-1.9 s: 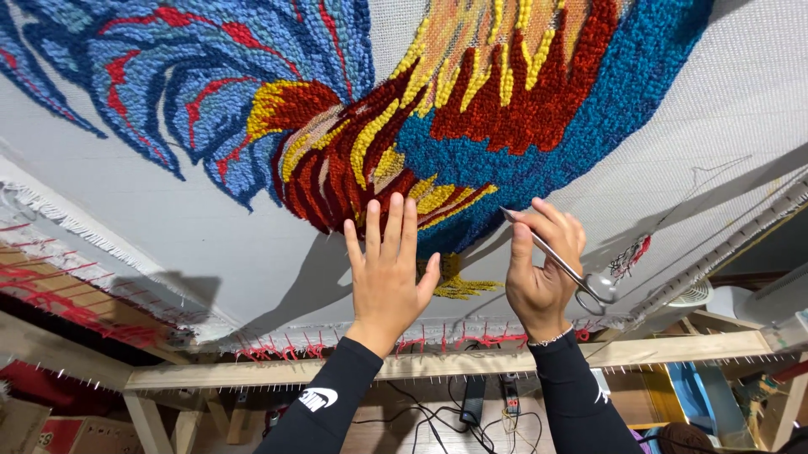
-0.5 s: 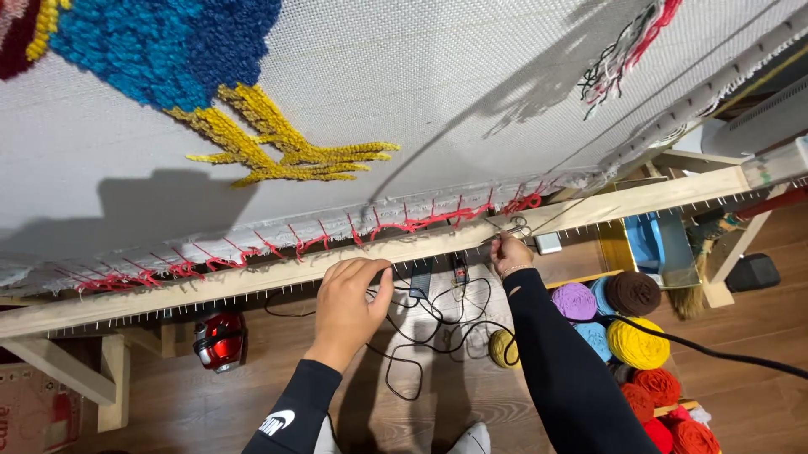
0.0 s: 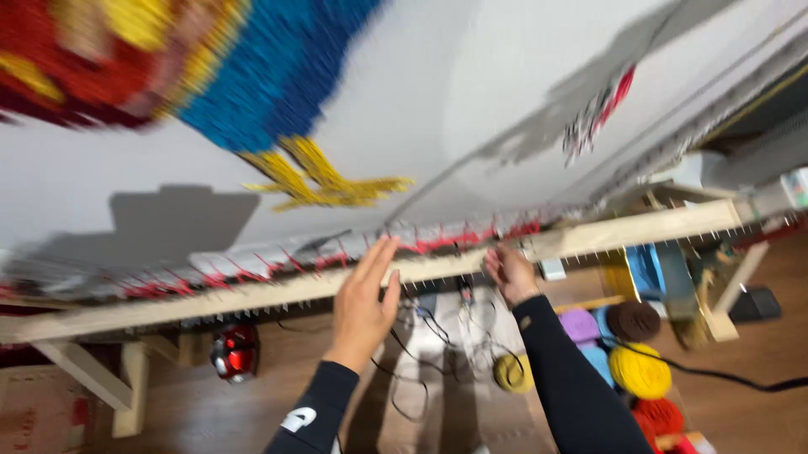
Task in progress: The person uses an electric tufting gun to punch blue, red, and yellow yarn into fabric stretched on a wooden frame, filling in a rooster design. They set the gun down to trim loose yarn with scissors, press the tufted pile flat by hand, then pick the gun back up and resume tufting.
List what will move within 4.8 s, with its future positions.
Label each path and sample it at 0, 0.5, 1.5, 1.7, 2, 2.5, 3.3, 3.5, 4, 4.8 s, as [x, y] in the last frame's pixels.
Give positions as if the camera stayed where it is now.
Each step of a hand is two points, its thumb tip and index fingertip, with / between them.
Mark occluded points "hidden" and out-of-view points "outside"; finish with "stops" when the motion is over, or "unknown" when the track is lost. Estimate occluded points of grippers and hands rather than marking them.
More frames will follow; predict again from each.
left hand: [400, 275]/[398, 248] [366, 292]/[381, 302] unknown
right hand: [503, 246]/[498, 246] [501, 238]/[482, 237] unknown

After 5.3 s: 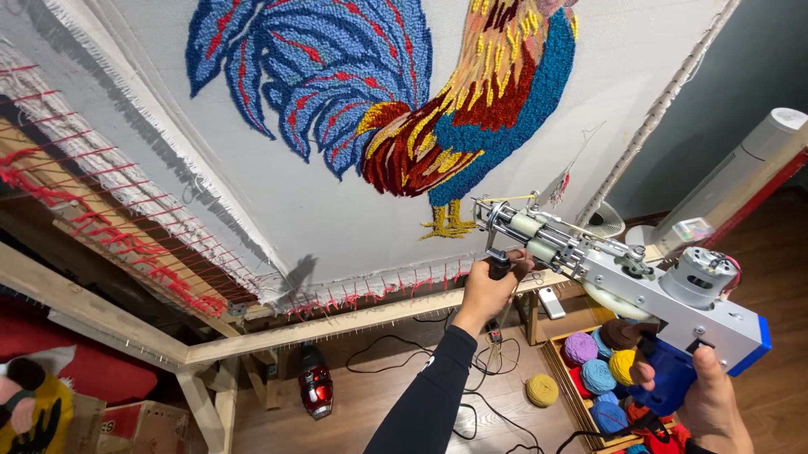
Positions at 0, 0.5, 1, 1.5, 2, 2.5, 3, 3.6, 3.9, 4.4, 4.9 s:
silver tufting gun with blue handle: [631, 285] [608, 280] [608, 277] [610, 278] [598, 281] [579, 280] [572, 251] [564, 243] [551, 241] [507, 246] [491, 254]
left hand: [528, 264]/[529, 258] [506, 259]/[509, 256] [507, 257]/[512, 257] [508, 258]/[512, 257] [500, 259]/[502, 255] [486, 260]/[486, 257] [479, 243]/[480, 244] [476, 249]/[475, 247] [457, 238]/[460, 237] [426, 220]/[425, 228] [415, 223]/[417, 233]
right hand: [707, 351]/[655, 320] [683, 345]/[629, 312] [682, 340]/[630, 314] [686, 344]/[630, 314] [672, 348]/[618, 319] [648, 339]/[604, 314] [647, 301]/[603, 289] [643, 280]/[592, 282] [607, 303]/[565, 292] [507, 309]/[491, 299] [486, 314]/[472, 302]

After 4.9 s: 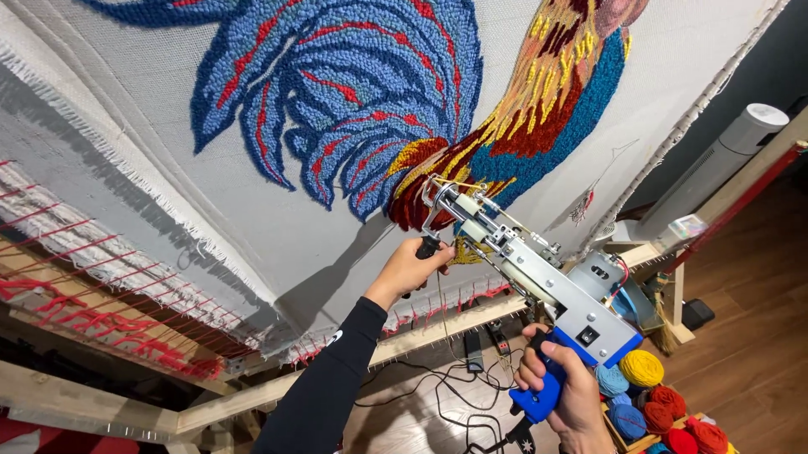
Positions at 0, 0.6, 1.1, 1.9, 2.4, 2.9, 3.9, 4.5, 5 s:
silver tufting gun with blue handle: [543, 277] [542, 281] [525, 272] [497, 264] [500, 251] [502, 248] [512, 244] [530, 249] [577, 264]
left hand: [452, 250]/[451, 259] [451, 252]/[449, 261] [441, 240]/[435, 250] [430, 230]/[427, 236] [421, 219]/[404, 216] [423, 215]/[405, 219] [426, 211]/[406, 220] [446, 221]/[441, 212] [486, 238]/[488, 229]
right hand: [549, 345]/[526, 331] [547, 347]/[525, 333] [522, 336]/[504, 322] [488, 330]/[477, 314] [489, 318]/[478, 309] [489, 313]/[476, 302] [498, 307]/[487, 301] [524, 316]/[500, 299] [593, 346]/[562, 325]

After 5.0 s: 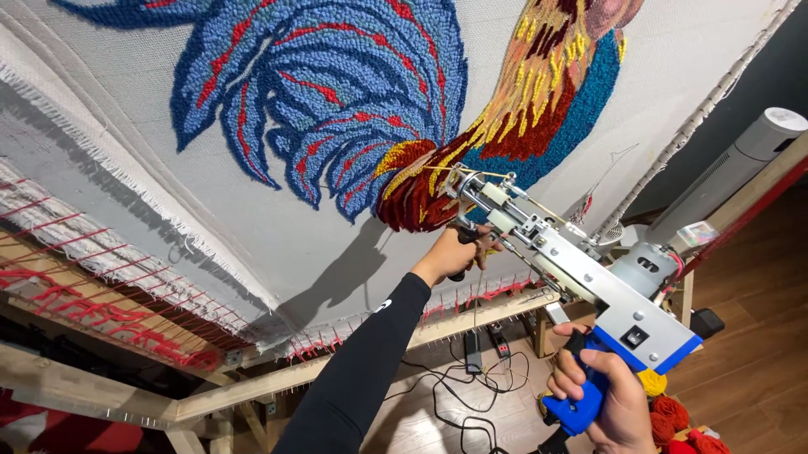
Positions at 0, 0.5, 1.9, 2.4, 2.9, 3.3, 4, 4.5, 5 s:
silver tufting gun with blue handle: [578, 271] [608, 276] [605, 286] [598, 283] [584, 284] [567, 280] [546, 272] [545, 279] [540, 277]
left hand: [488, 240]/[492, 231] [474, 229]/[471, 216] [512, 257]/[503, 239] [503, 248]/[502, 244] [490, 250]/[486, 254] [484, 253]/[478, 257] [453, 250]/[460, 247] [450, 257]/[456, 261] [453, 260]/[450, 269]
right hand: [588, 355]/[558, 332] [615, 362]/[582, 333] [622, 376]/[585, 342] [621, 375]/[583, 341] [605, 367]/[571, 338] [590, 363]/[557, 336] [562, 357]/[533, 332] [555, 362]/[528, 335] [548, 360]/[523, 334]

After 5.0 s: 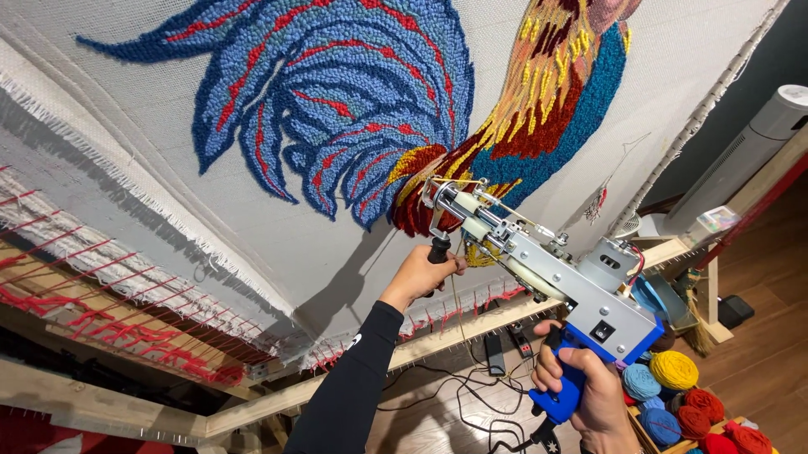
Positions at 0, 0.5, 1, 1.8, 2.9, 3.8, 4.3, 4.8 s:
silver tufting gun with blue handle: [550, 271] [555, 272] [553, 274] [554, 273] [549, 270] [550, 269] [539, 258] [531, 249]
left hand: [462, 260]/[460, 270] [457, 256]/[464, 257] [456, 256]/[459, 264] [457, 254]/[456, 262] [453, 255]/[454, 265] [454, 256]/[451, 267] [448, 245]/[442, 254] [451, 238]/[444, 247]
right hand: [566, 353]/[539, 329] [567, 354]/[540, 330] [563, 355]/[536, 331] [563, 355]/[535, 330] [562, 351]/[535, 328] [562, 351]/[533, 327] [547, 336]/[522, 313] [532, 326]/[511, 302]

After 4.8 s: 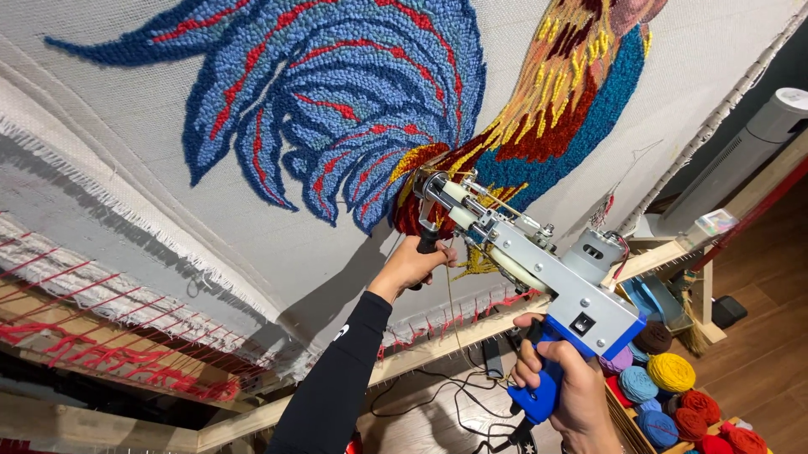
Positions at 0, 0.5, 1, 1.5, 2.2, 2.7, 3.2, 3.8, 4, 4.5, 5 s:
silver tufting gun with blue handle: [538, 265] [529, 264] [507, 251] [505, 250] [509, 241] [513, 238] [517, 238] [518, 239] [520, 238] [521, 239] [537, 247]
left hand: [453, 252]/[446, 261] [452, 249]/[447, 258] [425, 227]/[418, 236] [422, 216]/[419, 227] [424, 212]/[420, 224] [424, 210]/[416, 225] [426, 209]/[418, 222] [425, 211]/[400, 221] [426, 210]/[399, 222] [427, 211]/[399, 219] [448, 223]/[447, 213]
right hand: [543, 347]/[519, 321] [534, 345]/[511, 318] [504, 328]/[485, 311] [498, 323]/[485, 312] [505, 316]/[490, 305] [509, 315]/[492, 303] [511, 317]/[494, 306] [511, 316]/[495, 306] [514, 314]/[494, 302] [514, 315]/[497, 306] [541, 332]/[510, 310]

